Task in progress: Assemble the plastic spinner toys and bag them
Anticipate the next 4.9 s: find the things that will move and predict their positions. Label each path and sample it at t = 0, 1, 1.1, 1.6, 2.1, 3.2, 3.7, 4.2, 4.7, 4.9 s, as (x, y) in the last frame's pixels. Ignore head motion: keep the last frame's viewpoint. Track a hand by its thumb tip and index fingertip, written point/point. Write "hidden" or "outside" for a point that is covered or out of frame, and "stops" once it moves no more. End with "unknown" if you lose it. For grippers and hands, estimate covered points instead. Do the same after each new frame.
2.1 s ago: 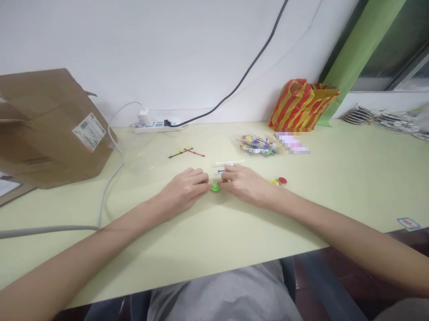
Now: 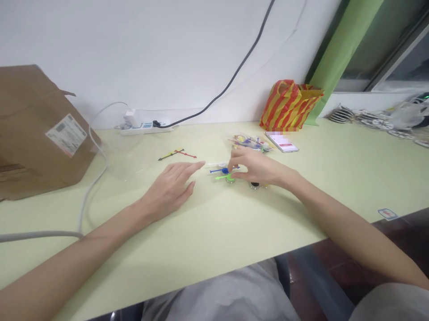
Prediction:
black round spinner base: (255, 185) (187, 195) stops
black plastic arrow: (172, 154) hidden hidden hidden (157, 149) (182, 185) (184, 188) stops
left hand: (193, 183)/(206, 165) (162, 170)/(183, 157) (155, 167)/(175, 154) (150, 166)/(167, 153) (158, 155)/(158, 145) (182, 184)/(163, 191) (183, 188)/(166, 196) (184, 191)/(166, 196) stops
right hand: (233, 174)/(233, 175) (187, 196)/(186, 194) (182, 176)/(178, 176) (175, 154)/(174, 156) (152, 149)/(159, 148) (199, 184)/(188, 185) (199, 186)/(189, 190) (199, 187)/(191, 190) (196, 192)/(196, 196) (196, 191)/(194, 195)

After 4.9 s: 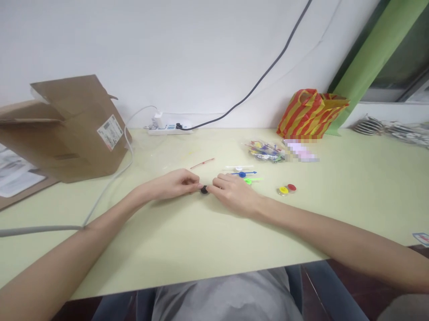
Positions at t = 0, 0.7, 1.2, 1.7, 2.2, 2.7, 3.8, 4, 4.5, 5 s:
black round spinner base: (204, 190) (211, 197) (249, 194) (249, 190) stops
black plastic arrow: (204, 187) (211, 195) (245, 193) (247, 188) stops
red plastic arrow: (202, 163) (202, 163) (202, 163) (202, 163) (202, 163) (202, 163) (195, 165) (199, 176) (205, 187) (203, 179)
yellow round spinner base: (284, 190) (284, 190) (284, 190) (284, 190) (284, 190) (257, 226) (205, 191) stops
left hand: (202, 188)/(186, 193) (212, 191)/(204, 204) (214, 189)/(217, 193) (213, 190)/(216, 195) (213, 189)/(216, 195) (215, 189)/(217, 194) (198, 169)/(195, 179) (199, 177)/(186, 187) (204, 189)/(185, 200) (203, 180)/(187, 192)
right hand: (214, 189)/(212, 193) (214, 195)/(217, 195) (252, 194)/(253, 195) (254, 189)/(252, 190) (283, 186)/(283, 186) (261, 234)/(260, 225) (203, 169)/(200, 171) (202, 176)/(207, 178) (207, 190)/(215, 192) (209, 179)/(217, 181)

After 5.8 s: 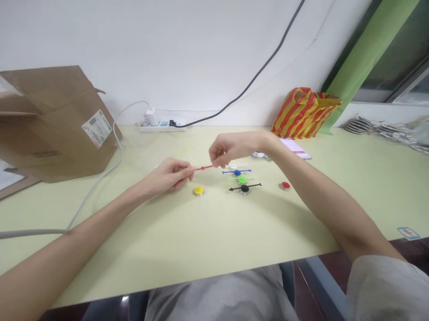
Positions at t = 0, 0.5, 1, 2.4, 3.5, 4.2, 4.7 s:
red plastic arrow: (203, 168) (220, 148) (281, 163) (286, 185) (284, 183) (283, 185) (284, 190)
right hand: (217, 168)/(222, 168) (230, 151)/(230, 157) (290, 167)/(278, 166) (290, 182)/(287, 177) (286, 183)/(286, 180) (286, 189)/(284, 188) (292, 187)/(287, 191)

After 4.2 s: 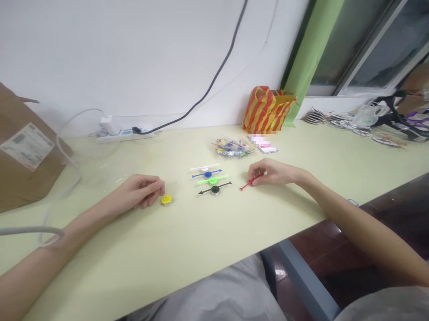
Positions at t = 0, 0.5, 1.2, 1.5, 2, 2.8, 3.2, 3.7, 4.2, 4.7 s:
red plastic arrow: (249, 183) (251, 187) (195, 162) (200, 165) stops
red round spinner base: (251, 183) (252, 186) (199, 162) (202, 166) stops
yellow round spinner base: (166, 200) (166, 200) (166, 202) (167, 201) (168, 198) (173, 190) stops
yellow plastic arrow: hidden hidden hidden hidden hidden (159, 167) (162, 164) (166, 159) (174, 175) (170, 178)
left hand: (165, 182)/(162, 196) (166, 185)/(162, 198) (169, 197)/(167, 199) (169, 206)/(171, 202) (172, 203)/(169, 204) (174, 193)/(174, 193) (175, 192)/(174, 194) (174, 192)/(174, 193) (173, 191)/(173, 191) (170, 189)/(173, 188)
right hand: (253, 186)/(252, 184) (258, 183)/(254, 188) (200, 165)/(200, 164) (203, 166)/(204, 165) (184, 159)/(181, 161) (164, 161)/(157, 165) (170, 160)/(167, 164) (173, 154)/(166, 162) (173, 170)/(168, 172) (174, 174)/(172, 177)

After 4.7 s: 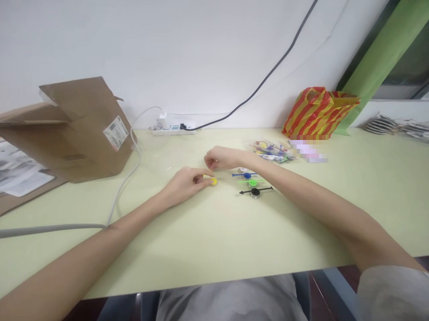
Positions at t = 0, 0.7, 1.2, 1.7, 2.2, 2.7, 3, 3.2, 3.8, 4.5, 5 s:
yellow plastic arrow: (210, 170) (211, 182) (220, 161) (216, 172) (210, 183) (210, 183) (209, 185) (209, 184) (209, 185) (212, 183) (214, 182)
left hand: (214, 181)/(213, 181) (209, 173)/(202, 183) (216, 179)/(215, 183) (219, 182)/(210, 186) (217, 186)/(213, 186) (216, 187)/(212, 184) (216, 186)/(212, 185) (213, 186)/(213, 184) (212, 183)/(206, 189) (213, 186)/(209, 190) (210, 178)/(210, 180)
right hand: (215, 168)/(213, 170) (219, 176)/(218, 179) (228, 159)/(229, 160) (225, 169)/(225, 170) (218, 178)/(217, 180) (217, 178)/(215, 181) (217, 185)/(218, 182) (215, 184)/(218, 182) (218, 184)/(220, 180) (215, 189)/(213, 184) (215, 182)/(215, 182)

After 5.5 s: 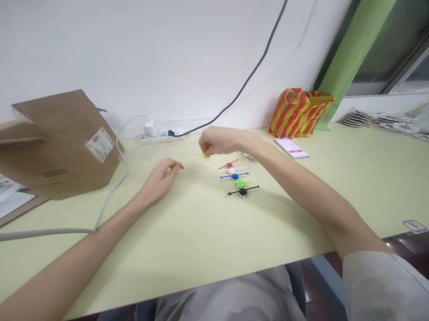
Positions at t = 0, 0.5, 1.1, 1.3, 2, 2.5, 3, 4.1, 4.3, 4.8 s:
yellow round spinner base: (206, 155) (226, 156) (225, 157) hidden hidden hidden hidden hidden hidden hidden
yellow plastic arrow: (204, 154) (226, 154) (225, 156) hidden hidden hidden hidden hidden hidden hidden
small clear plastic bag: (160, 160) (157, 165) (171, 166) (182, 170) (190, 171) (192, 172) (192, 173) (186, 170) (185, 163) (181, 167)
left hand: (180, 166)/(183, 169) (172, 169)/(155, 150) (176, 171)/(163, 147) (186, 177)/(175, 149) (193, 183)/(183, 154) (193, 185)/(187, 158) (192, 184)/(187, 158) (188, 180)/(184, 148) (187, 176)/(179, 146) (178, 179)/(180, 148)
right hand: (211, 158)/(211, 158) (227, 154)/(220, 152) (217, 152)/(211, 153) (211, 155)/(203, 156) (209, 165)/(204, 165) (210, 165)/(197, 165) (212, 167)/(199, 168) (192, 159)/(184, 164) (194, 161)/(177, 157) (185, 156)/(185, 160)

